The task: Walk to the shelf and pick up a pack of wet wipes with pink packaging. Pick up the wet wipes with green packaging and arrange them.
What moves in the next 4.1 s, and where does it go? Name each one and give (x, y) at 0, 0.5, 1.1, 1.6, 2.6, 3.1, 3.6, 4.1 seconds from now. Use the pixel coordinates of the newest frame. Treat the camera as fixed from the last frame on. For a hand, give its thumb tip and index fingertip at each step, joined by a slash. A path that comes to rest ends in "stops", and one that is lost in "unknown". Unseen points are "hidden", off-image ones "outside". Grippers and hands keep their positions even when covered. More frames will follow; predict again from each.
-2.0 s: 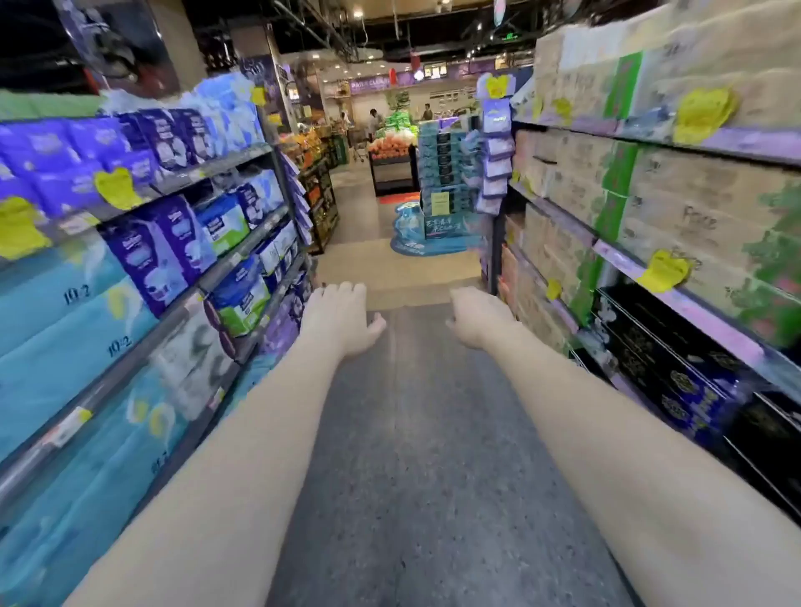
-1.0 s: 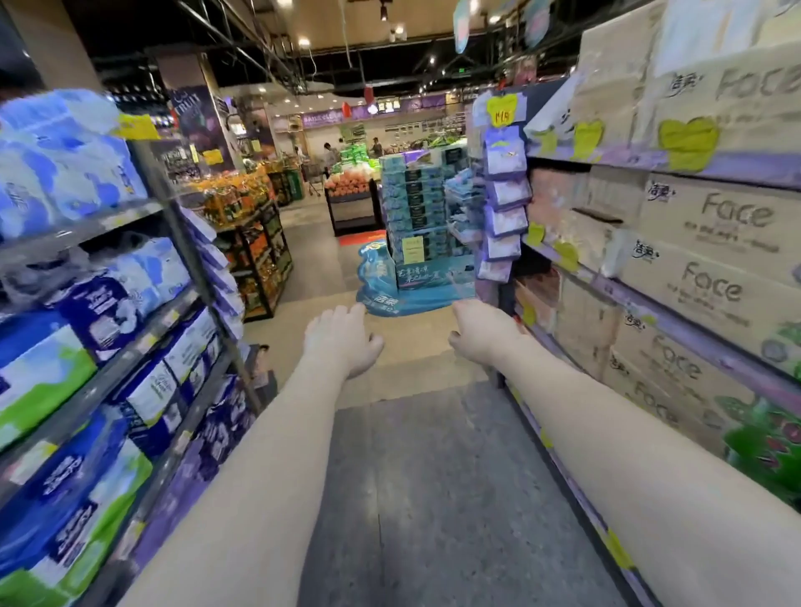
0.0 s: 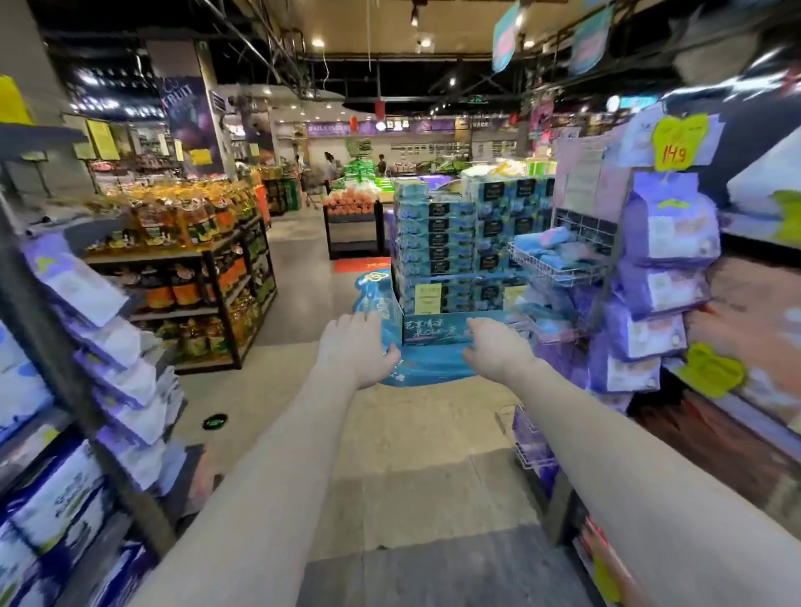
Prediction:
thick pink and blue wipes pack: (551, 237) (551, 237) (551, 237) (551, 237) (545, 236) (536, 219) (529, 228) (526, 228)
left hand: (394, 344)/(373, 331) (439, 286)/(427, 276) (465, 261)/(463, 252) (474, 244)/(477, 235) (518, 237)/(522, 230) (519, 233)/(523, 228) (521, 234)/(532, 233) (517, 240)/(529, 234)
right hand: (466, 347)/(472, 336) (477, 286)/(486, 282) (491, 266)/(498, 264) (495, 260)/(502, 261) (528, 238)/(566, 222) (523, 224)/(545, 213) (517, 237)/(536, 228) (517, 237)/(531, 227)

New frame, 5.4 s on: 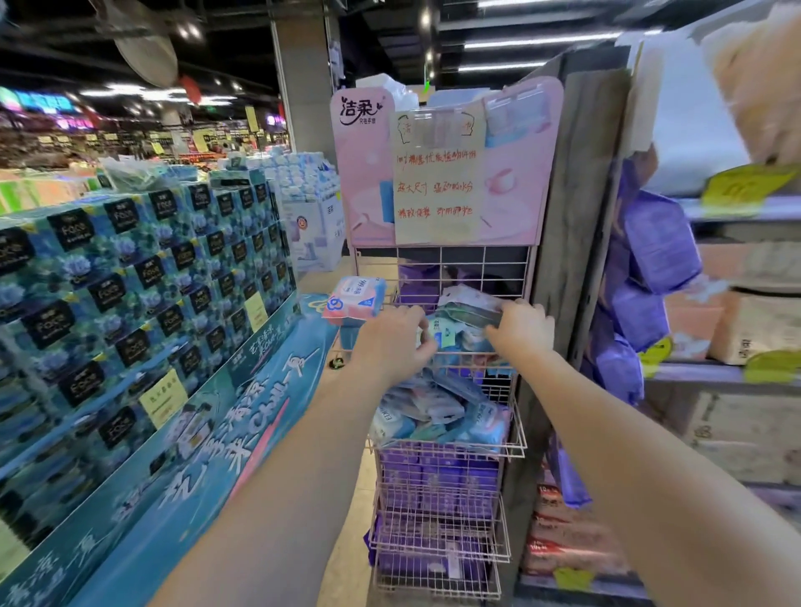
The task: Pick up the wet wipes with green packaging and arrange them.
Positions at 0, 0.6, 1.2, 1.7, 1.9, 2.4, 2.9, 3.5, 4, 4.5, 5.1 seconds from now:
flat pink wet wipes pack: (472, 302) (456, 286) (433, 280) (438, 281) (444, 280) (431, 284) (434, 283) (428, 273) hidden hidden hidden
green wet wipes pack: (468, 317) (471, 316) (474, 315) (498, 285) (492, 283) (480, 284) (484, 267) (462, 279) (435, 270) (431, 266) (429, 259)
green wet wipes pack: (443, 333) (443, 333) (443, 333) (443, 333) (443, 333) (443, 333) (443, 333) (443, 333) (443, 333) (432, 335) (467, 297)
left hand: (426, 335)/(420, 330) (457, 289)/(447, 307) (423, 281)/(412, 272) (428, 278)/(421, 271) (434, 282)/(430, 276) (454, 289)/(428, 285) (463, 286)/(420, 283) (470, 289)/(455, 280) (436, 281)/(427, 280) (434, 274)/(427, 270) (430, 270)/(422, 266)
right hand: (490, 327)/(497, 313) (471, 312)/(462, 309) (483, 322)/(492, 320) (490, 297)/(508, 276) (480, 295)/(502, 276) (483, 285)/(497, 275) (489, 269)/(503, 261) (468, 285)/(477, 274) (459, 319)/(457, 310) (435, 340)/(452, 325) (505, 270)/(497, 266)

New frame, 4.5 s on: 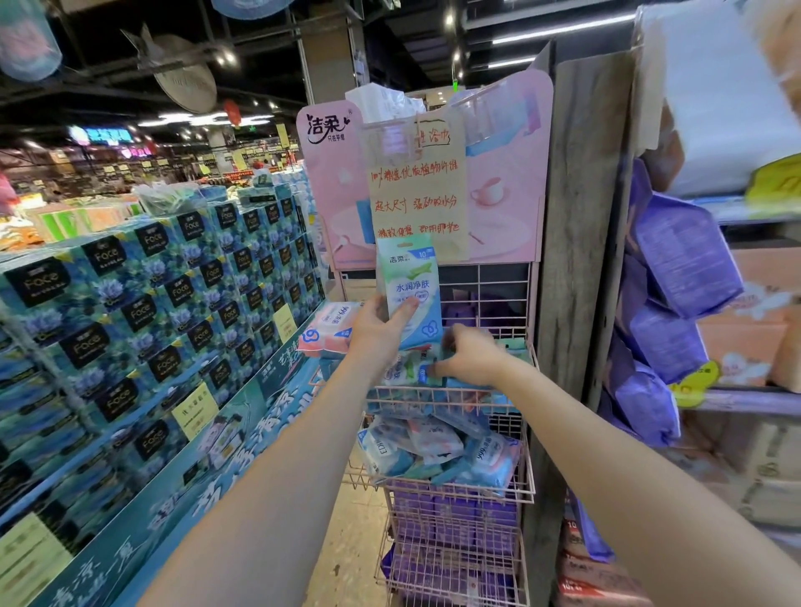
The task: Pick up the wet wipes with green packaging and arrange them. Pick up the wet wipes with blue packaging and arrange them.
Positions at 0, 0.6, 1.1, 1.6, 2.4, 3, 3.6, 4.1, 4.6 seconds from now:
green wet wipes pack: (411, 292) (409, 284) (422, 287) (424, 292) (411, 281) (407, 288) (413, 292) (394, 291) (382, 291)
green wet wipes pack: (414, 369) (456, 324) (469, 309) (459, 328) (436, 314) (433, 318) (431, 308) (407, 302) (396, 301)
blue wet wipes pack: (482, 377) (482, 377) (482, 377) (482, 377) (488, 358) (488, 299) (473, 316) (452, 302) (438, 301)
left hand: (417, 300)/(409, 296) (411, 295)/(404, 291) (422, 303)/(413, 301) (458, 320)/(442, 312) (437, 313)/(428, 311) (435, 314)/(430, 309) (461, 326)/(440, 318) (446, 316)/(426, 313) (428, 318)/(414, 313)
right hand: (419, 374)/(444, 353) (500, 291)/(492, 287) (485, 256)/(481, 254) (465, 269)/(460, 267) (474, 363)/(498, 355) (481, 319)/(502, 293) (462, 330)/(483, 306) (509, 339)/(500, 326) (481, 365)/(488, 360)

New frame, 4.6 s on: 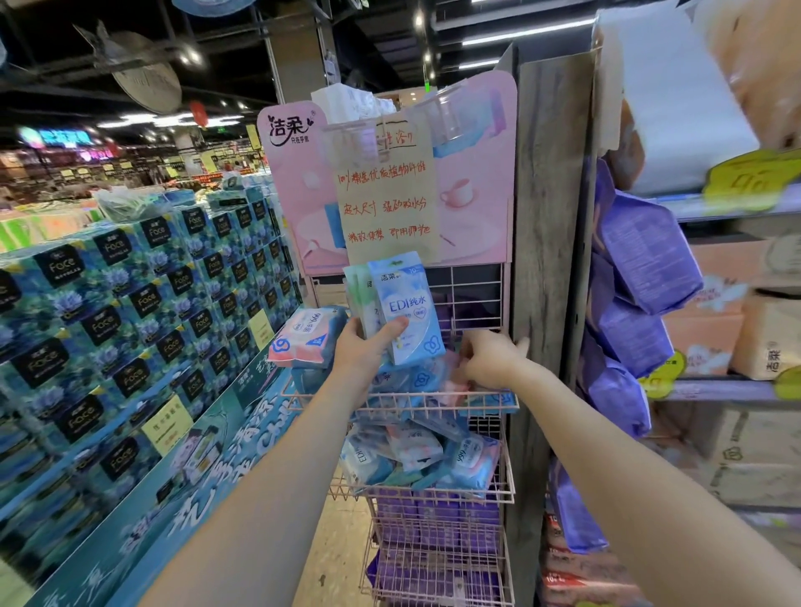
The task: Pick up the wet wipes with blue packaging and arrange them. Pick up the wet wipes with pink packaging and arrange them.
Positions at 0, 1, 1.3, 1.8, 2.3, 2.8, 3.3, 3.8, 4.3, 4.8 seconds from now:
blue wet wipes pack: (407, 308) (403, 312) (397, 313) (375, 314) (374, 314) (373, 314) (371, 313) (376, 313) (380, 313) (397, 323)
flat pink wet wipes pack: (451, 380) (456, 293) (433, 311) (407, 314) (403, 314) (405, 316) (403, 316) (405, 316) (410, 321) (427, 319)
green wet wipes pack: (481, 380) (481, 380) (481, 380) (481, 380) (479, 377) (472, 373) (473, 328) (472, 336) (475, 387) (475, 387)
left hand: (403, 322)/(388, 318) (413, 323)/(393, 319) (414, 329)/(396, 325) (421, 323)/(397, 319) (415, 326)/(389, 321) (418, 326)/(389, 320) (417, 328)/(388, 321) (419, 330)/(391, 323) (428, 340)/(397, 324) (391, 313)/(390, 319)
right hand: (457, 368)/(464, 362) (469, 336)/(475, 312) (446, 346)/(450, 325) (480, 333)/(470, 318) (468, 376)/(482, 358) (477, 361)/(474, 360) (479, 327)/(480, 327) (490, 343)/(480, 337) (415, 322)/(422, 314) (434, 323)/(438, 316)

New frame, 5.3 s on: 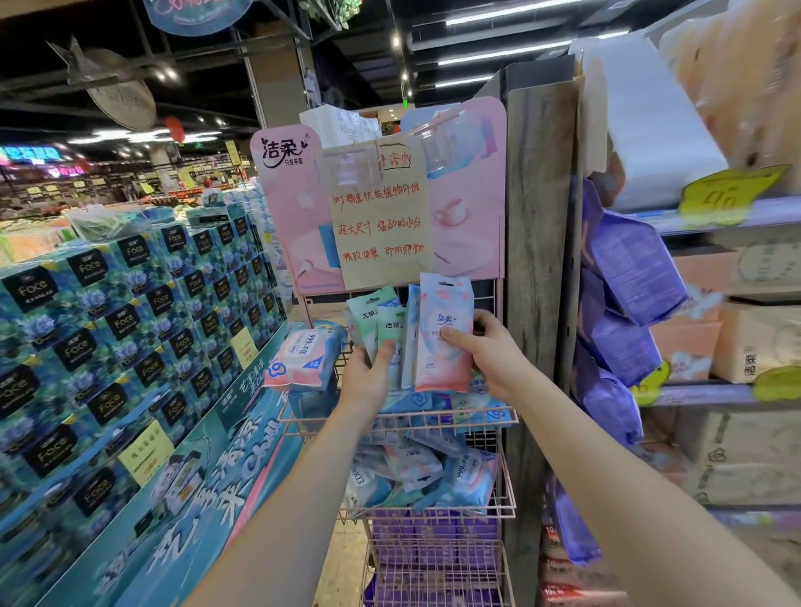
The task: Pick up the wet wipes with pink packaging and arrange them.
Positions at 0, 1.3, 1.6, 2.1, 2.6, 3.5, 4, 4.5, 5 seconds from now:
blue wet wipes pack: (412, 335) (389, 344) (388, 343) (386, 343) (387, 342) (386, 343) (388, 342) (385, 341) (403, 352)
flat pink wet wipes pack: (444, 333) (422, 354) (421, 353) (421, 353) (422, 353) (421, 353) (422, 354) (418, 354) (434, 350)
green wet wipes pack: (478, 405) (473, 384) (470, 383) (474, 359) (474, 341) (472, 337) (473, 340) (474, 329) (474, 329)
left hand: (389, 343)/(388, 338) (420, 356)/(396, 341) (417, 358)/(393, 344) (417, 354)/(390, 342) (418, 354)/(391, 340) (417, 354)/(389, 342) (418, 356)/(391, 342) (415, 349)/(393, 340) (389, 343)/(390, 345)
right hand: (443, 331)/(452, 322) (466, 385)/(498, 364) (468, 386)/(498, 365) (472, 356)/(487, 340) (482, 338)/(491, 308) (480, 337)/(503, 317) (478, 342)/(497, 329) (415, 346)/(416, 339) (435, 345)/(434, 337)

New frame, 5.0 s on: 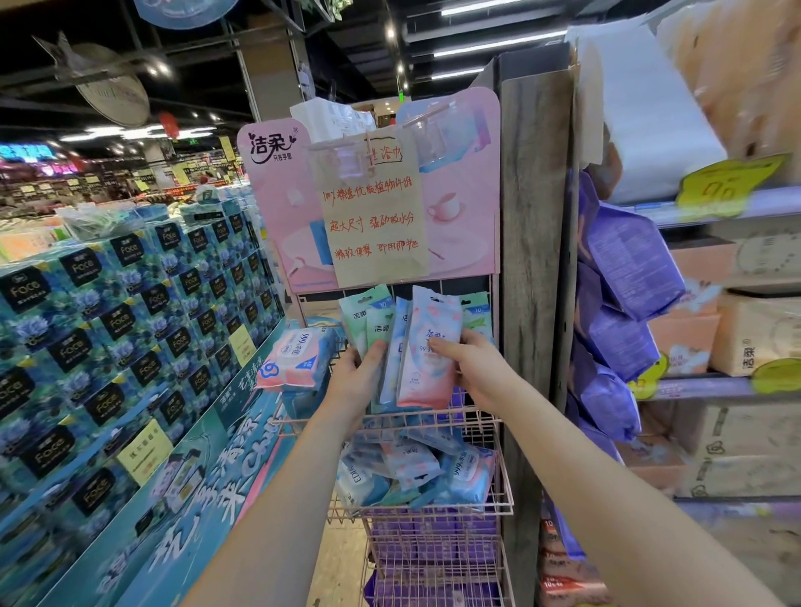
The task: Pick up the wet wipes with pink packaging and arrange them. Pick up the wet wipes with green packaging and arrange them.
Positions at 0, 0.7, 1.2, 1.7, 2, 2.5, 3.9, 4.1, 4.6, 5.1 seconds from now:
flat pink wet wipes pack: hidden hidden hidden hidden hidden (407, 283) (395, 324) (392, 324) (404, 341) (411, 350)
green wet wipes pack: (358, 320) (326, 271) (341, 269) (382, 282) (413, 280) (440, 281) (464, 331) (466, 329) (468, 325) (468, 333)
green wet wipes pack: (379, 337) (376, 323) (388, 330) (418, 331) (442, 337) (456, 342) (474, 381) (473, 368) (472, 362) (474, 382)
blue wet wipes pack: (397, 350) (411, 302) hidden hidden hidden (374, 365) hidden hidden hidden hidden
flat pink wet wipes pack: (429, 348) (440, 328) (402, 396) hidden hidden hidden (423, 391) stops
left hand: (383, 341)/(385, 343) (346, 294)/(353, 300) (360, 300)/(365, 299) (398, 313)/(402, 312) (427, 310)/(427, 311) (441, 308)/(447, 308) (390, 351)/(379, 304) (393, 350)/(366, 315) (406, 361)/(394, 336) (413, 369)/(396, 337)
right hand: (430, 342)/(429, 335) (436, 326)/(446, 314) (404, 356)/(404, 350) (461, 314)/(441, 303) (449, 314)/(444, 302) (453, 325)/(457, 307) (473, 384)/(475, 351) (474, 377)/(479, 335) (472, 362)/(498, 328) (469, 365)/(496, 332)

